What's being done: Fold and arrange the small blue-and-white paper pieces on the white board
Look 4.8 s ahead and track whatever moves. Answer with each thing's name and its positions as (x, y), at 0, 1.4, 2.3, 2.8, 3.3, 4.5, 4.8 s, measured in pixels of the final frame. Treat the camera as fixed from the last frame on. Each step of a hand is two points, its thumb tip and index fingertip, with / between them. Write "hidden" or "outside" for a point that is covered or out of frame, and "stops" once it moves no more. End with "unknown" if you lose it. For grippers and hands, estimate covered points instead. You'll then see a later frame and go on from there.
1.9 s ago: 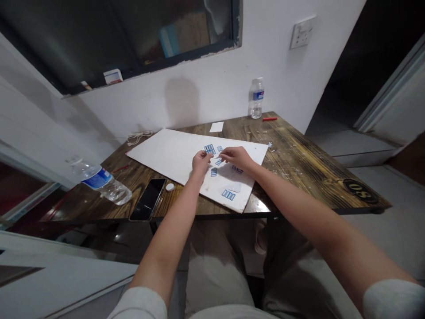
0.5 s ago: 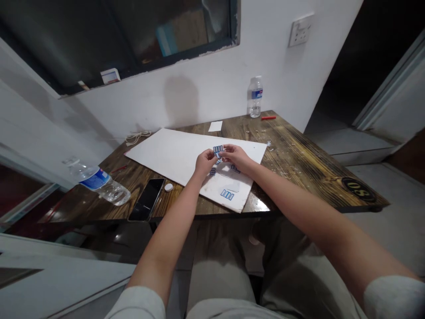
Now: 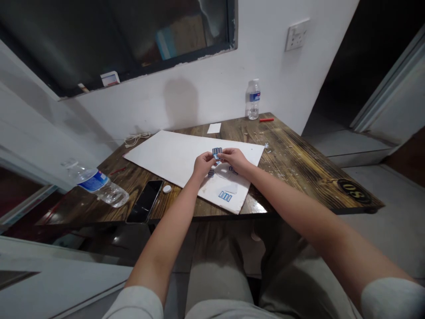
stack of blue-and-white paper pieces: (217, 152) (214, 150) (215, 149) (215, 151) (217, 152) (207, 148) (207, 148)
left hand: (221, 158)/(217, 158) (218, 155)/(216, 156) (219, 154)/(217, 155) (220, 156)/(217, 157) (222, 157)/(220, 158) (211, 152)/(210, 154) (211, 152)/(210, 154)
right hand: (216, 155)/(219, 157) (216, 154)/(219, 157) (217, 154)/(218, 156) (217, 153)/(218, 156) (216, 153)/(221, 158) (210, 175)/(209, 168) (210, 177)/(210, 172)

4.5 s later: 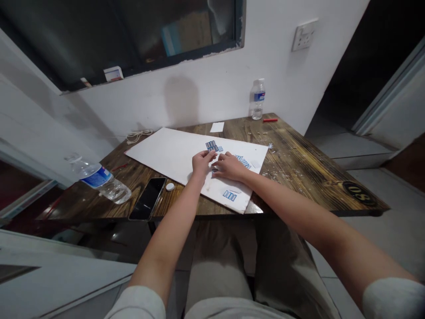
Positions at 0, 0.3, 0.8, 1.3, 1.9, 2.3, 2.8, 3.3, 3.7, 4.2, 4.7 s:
stack of blue-and-white paper pieces: (211, 146) (211, 146) (212, 147) (220, 152) (223, 152) (221, 152) (221, 153) (222, 154) (220, 153) (219, 152) (217, 151)
blue-and-white paper piece: (214, 171) (218, 168) (218, 151) (222, 146) hidden hidden hidden hidden hidden hidden hidden
left hand: (215, 150)/(214, 152) (215, 150)/(214, 153) (217, 152)/(215, 154) (225, 156)/(221, 158) (225, 157)/(222, 160) (225, 158)/(222, 161) (224, 157)/(221, 160) (223, 157)/(220, 155) stops
right hand: (213, 173)/(212, 166) (213, 175)/(213, 170) (217, 154)/(221, 155) (224, 145)/(227, 150) (227, 151)/(229, 156) (228, 153)/(228, 158) (224, 155)/(225, 160) (225, 155)/(228, 160) (220, 156)/(225, 157) (220, 155)/(224, 158) (230, 163)/(227, 160)

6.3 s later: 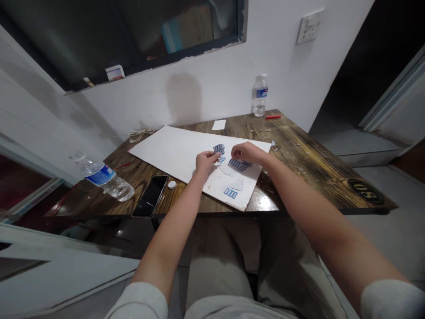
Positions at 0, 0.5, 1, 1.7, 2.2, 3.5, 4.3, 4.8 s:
blue-and-white paper piece: (235, 164) (232, 163) (233, 160) (225, 154) (227, 148) hidden hidden hidden
right hand: (234, 158)/(231, 159) (233, 167)/(228, 163) (229, 158)/(229, 155) (227, 151)/(230, 150) (228, 145)/(231, 146) (225, 148)/(229, 149) stops

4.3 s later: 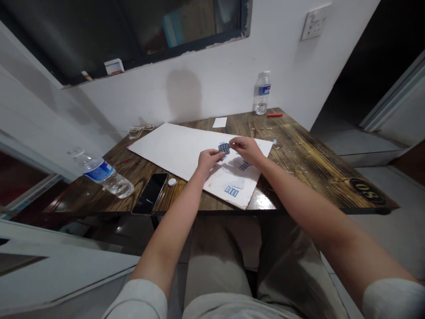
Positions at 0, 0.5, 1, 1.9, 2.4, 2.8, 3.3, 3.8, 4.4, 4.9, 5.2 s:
blue-and-white paper piece: (244, 166) (244, 166) (244, 166) (244, 164) (244, 164) (243, 164) (237, 159) (225, 146) (226, 145) hidden hidden
right hand: (230, 145)/(229, 147) (228, 145)/(229, 147) (227, 145)/(230, 147) (246, 172)/(243, 167) (247, 171)/(242, 167) (247, 172)/(244, 167) (235, 161)/(236, 157) (226, 145)/(230, 146) (227, 144)/(231, 146) (228, 146)/(226, 148) (227, 146)/(225, 150)

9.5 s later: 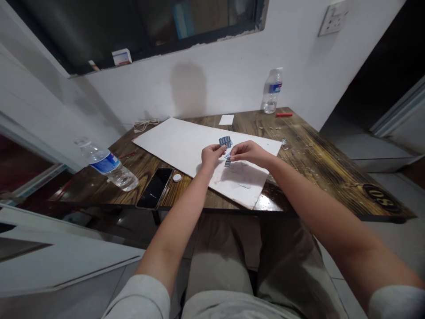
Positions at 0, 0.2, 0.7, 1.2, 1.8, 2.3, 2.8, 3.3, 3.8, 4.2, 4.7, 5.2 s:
stack of blue-and-white paper pieces: (225, 142) (225, 142) (231, 144) (231, 142) (233, 145) stops
left hand: (227, 146)/(224, 148) (228, 146)/(225, 147) (235, 148)/(230, 149) (233, 147)/(229, 148) (232, 150)/(230, 150) (231, 151)/(231, 149) (232, 151)/(232, 149) (231, 152)/(232, 151) (231, 152)/(231, 150) (232, 152)/(231, 150) stops
right hand: (229, 161)/(232, 159) (231, 150)/(234, 150) (233, 146)/(240, 147) (232, 146)/(238, 148) (231, 150)/(236, 150) (229, 150)/(235, 150) (232, 152)/(236, 151) (232, 153)/(238, 152) (232, 153)/(236, 151) (232, 154)/(235, 150) (232, 154)/(235, 148) (234, 155)/(234, 145)

